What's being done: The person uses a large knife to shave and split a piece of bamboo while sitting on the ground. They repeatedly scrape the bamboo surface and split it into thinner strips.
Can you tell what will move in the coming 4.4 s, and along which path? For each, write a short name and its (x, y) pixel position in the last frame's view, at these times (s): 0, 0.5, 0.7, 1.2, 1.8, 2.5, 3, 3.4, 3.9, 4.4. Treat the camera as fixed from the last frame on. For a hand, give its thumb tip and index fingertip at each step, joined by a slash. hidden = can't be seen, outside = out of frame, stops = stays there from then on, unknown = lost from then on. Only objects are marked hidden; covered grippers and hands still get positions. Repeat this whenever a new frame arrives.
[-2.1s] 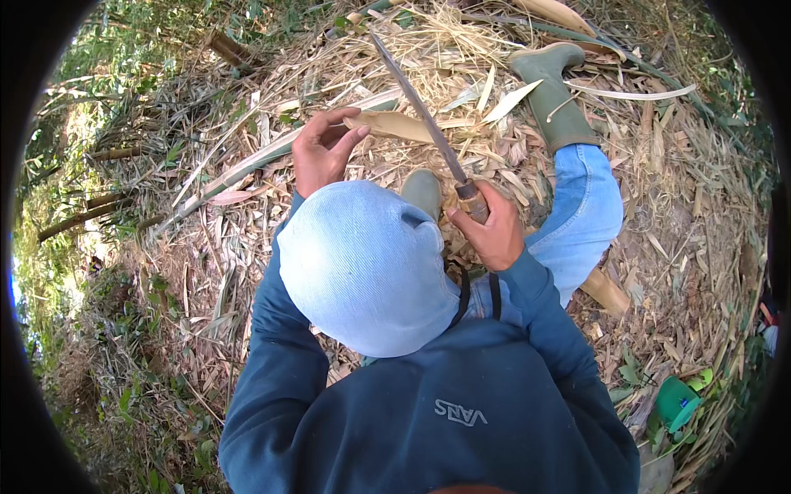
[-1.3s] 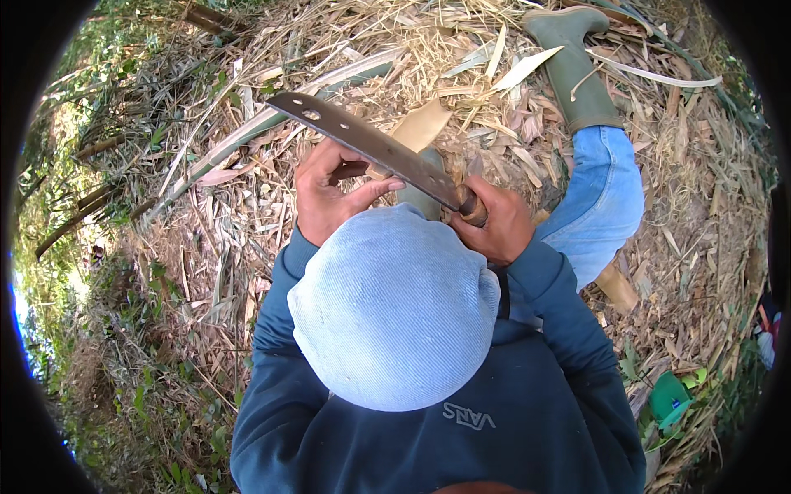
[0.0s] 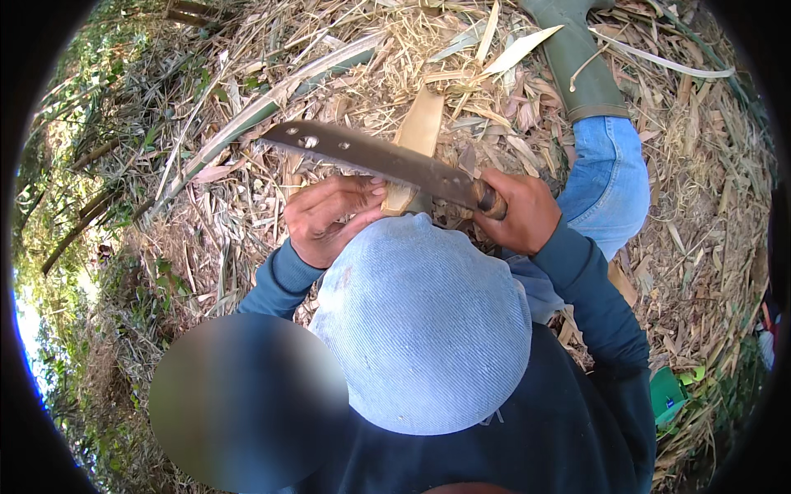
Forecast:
large knife with wooden handle: (386, 159) (395, 157) (400, 145) (381, 139) (365, 145) (363, 145) (380, 137) (439, 94) (446, 98) (338, 141)
flat pale bamboo piece: (417, 143) (418, 142) (414, 148) (399, 135) (395, 134) (392, 128) (378, 143) (358, 128) (335, 129) (355, 134)
left hand: (386, 213)/(378, 196) (389, 215)/(382, 196) (389, 218)/(384, 195) (376, 208)/(369, 190) (364, 210)/(354, 196) (359, 205)/(343, 196) (349, 203)/(332, 194) (296, 182)/(284, 171) (264, 162)/(262, 150) (298, 161)/(293, 145)
right hand: (482, 216)/(483, 191) (489, 213)/(493, 192) (488, 209)/(492, 188) (469, 194)/(473, 176) (451, 199)/(455, 178) (456, 186)/(461, 165) (464, 177)/(468, 162) (474, 144)/(479, 136) (470, 155)/(476, 153) (417, 217)/(429, 191)

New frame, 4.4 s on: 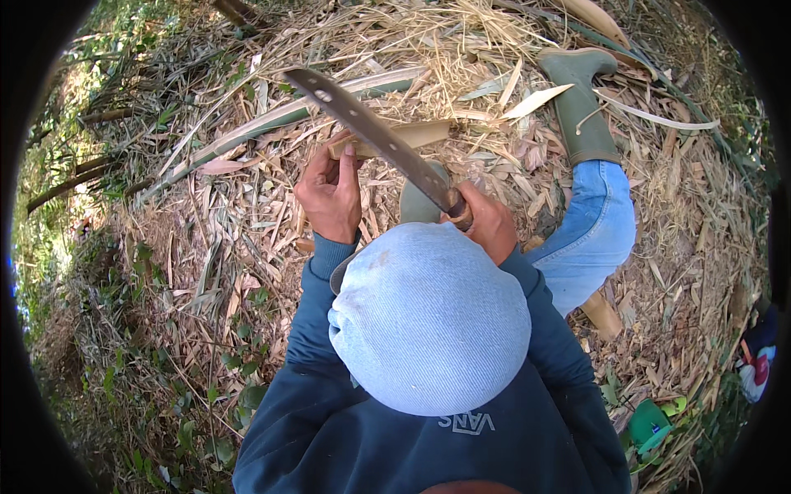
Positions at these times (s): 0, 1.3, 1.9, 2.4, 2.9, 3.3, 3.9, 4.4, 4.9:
large knife with wooden handle: (383, 141) (393, 143) (381, 140) (363, 135) (382, 134) (441, 120) (471, 123) (380, 152) (440, 127)
flat pale bamboo piece: (403, 136) (426, 142) (409, 135) (411, 138) (416, 139) (415, 140) (400, 143) stops
left hand: (347, 147)/(344, 133) (367, 157)/(361, 141) (354, 151)/(347, 148) (358, 150)/(358, 144) (362, 156)/(356, 142) (366, 152)/(359, 138) (340, 162)/(332, 149) (348, 164)/(342, 158) (349, 165)/(345, 159)
right hand: (441, 222)/(455, 200) (451, 204)/(458, 189) (436, 203)/(445, 186) (429, 204)/(439, 183) (441, 201)/(449, 188) (475, 169)/(480, 161) (486, 175)/(487, 172) (439, 210)/(446, 199) (469, 181)/(474, 175)

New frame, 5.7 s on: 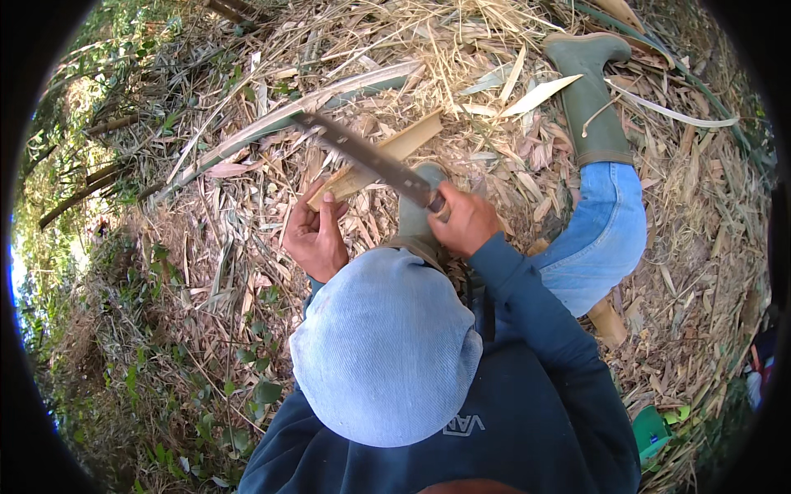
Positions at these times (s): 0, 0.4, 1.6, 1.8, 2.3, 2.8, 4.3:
large knife with wooden handle: (374, 161) (395, 159) (423, 132) (392, 158) (388, 152) (397, 154) (368, 181)
flat pale bamboo piece: (388, 152) (370, 160) (378, 156) (370, 160) (363, 157) (364, 156) (370, 147)
left hand: (324, 191)/(318, 181) (322, 193)/(314, 181) (317, 196)/(311, 190) (312, 197)/(307, 192) (310, 197)/(303, 189) (312, 198)/(307, 191) (302, 203)/(295, 197)
right hand: (436, 213)/(447, 197) (455, 214)/(460, 197) (459, 187)/(465, 177) (451, 209)/(457, 195) (450, 213)/(458, 202) (457, 205)/(463, 191) (440, 222)/(445, 210)

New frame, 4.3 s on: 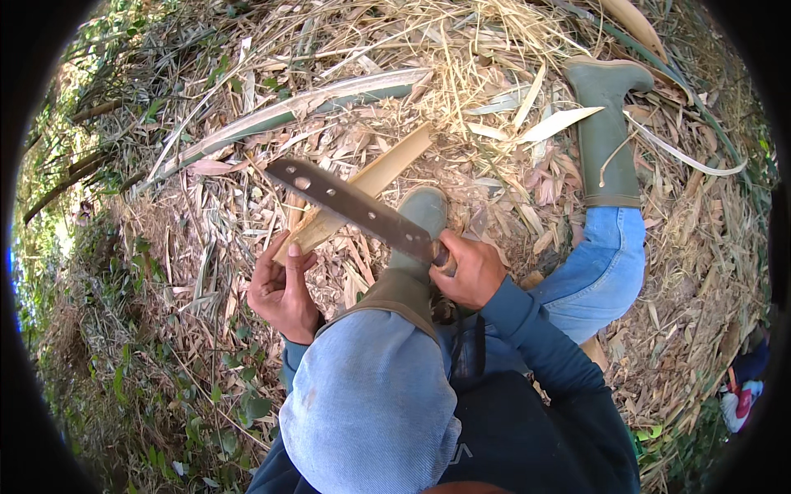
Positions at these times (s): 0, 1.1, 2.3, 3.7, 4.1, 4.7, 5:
large knife with wooden handle: (362, 211) (447, 149) (395, 161) (377, 200) (402, 165) (372, 185) (364, 190)
flat pale bamboo piece: (368, 180) (361, 192) (352, 194) (371, 184) (363, 184) (352, 196) (364, 180)
left hand: (292, 245)/(283, 233) (298, 244)/(290, 233) (301, 238)/(293, 226) (307, 236)/(302, 223) (301, 231)/(296, 217) (292, 246)/(286, 236) (296, 239)/(290, 229)
right hand: (438, 261)/(443, 247) (466, 211)/(475, 204) (448, 222)/(455, 210) (456, 246)/(462, 232) (465, 216)/(470, 207) (425, 244)/(430, 230) (431, 236)/(436, 221)

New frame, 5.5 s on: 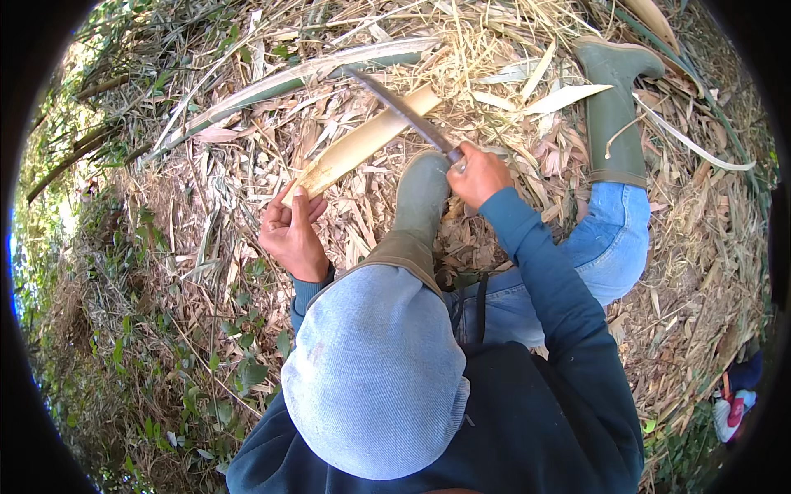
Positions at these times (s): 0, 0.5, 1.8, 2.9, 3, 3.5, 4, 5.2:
large knife with wooden handle: (408, 116) (441, 114) (455, 107) (456, 105) (457, 107) (462, 142) (456, 137) (482, 145)
flat pale bamboo piece: (361, 142) (363, 143) (366, 143) (363, 144) (357, 145) (276, 195) (389, 92) (340, 169)
left hand: (298, 189)/(292, 183) (292, 188)/(289, 181) (295, 193)/(294, 187) (302, 189)/(298, 182) (300, 187)/(295, 179) (192, 190)/(202, 179) (320, 24)/(326, 16) (300, 201)/(312, 168)
right hand: (454, 178)/(458, 165) (476, 162)/(482, 151) (476, 164)/(481, 154) (477, 160)/(485, 149) (486, 157)/(494, 146) (484, 190)/(501, 166) (416, 156)/(424, 161) (489, 209)/(499, 188)

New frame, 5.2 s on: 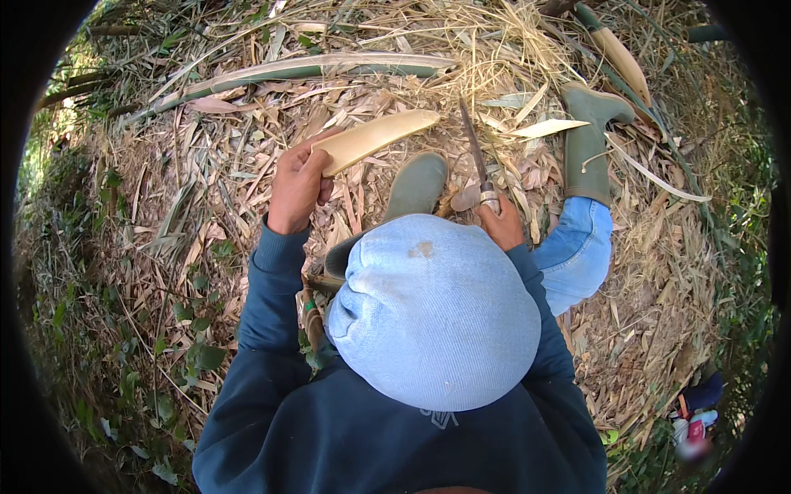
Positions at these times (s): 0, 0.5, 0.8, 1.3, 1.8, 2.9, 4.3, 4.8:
large knife with wooden handle: (477, 156) (372, 164) (418, 145) (395, 149) (411, 159) (385, 178) (426, 160) (440, 152)
flat pale bamboo piece: (371, 137) (392, 141) (393, 149) (393, 145) (392, 159) (396, 172) (410, 169) (409, 169)
left hand: (326, 155)/(342, 131) (356, 160)/(367, 155) (365, 167)/(372, 157) (365, 163)/(369, 154) (351, 170)/(356, 162) (356, 186)/(361, 167) (377, 186)/(378, 170) (373, 186)/(374, 172)
right hand: (477, 212)/(485, 196) (438, 221)/(445, 206) (455, 209)/(462, 194) (449, 199)/(456, 188) (460, 219)/(466, 207) (449, 232)/(455, 218) (463, 222)/(468, 213) (468, 210)/(472, 204)

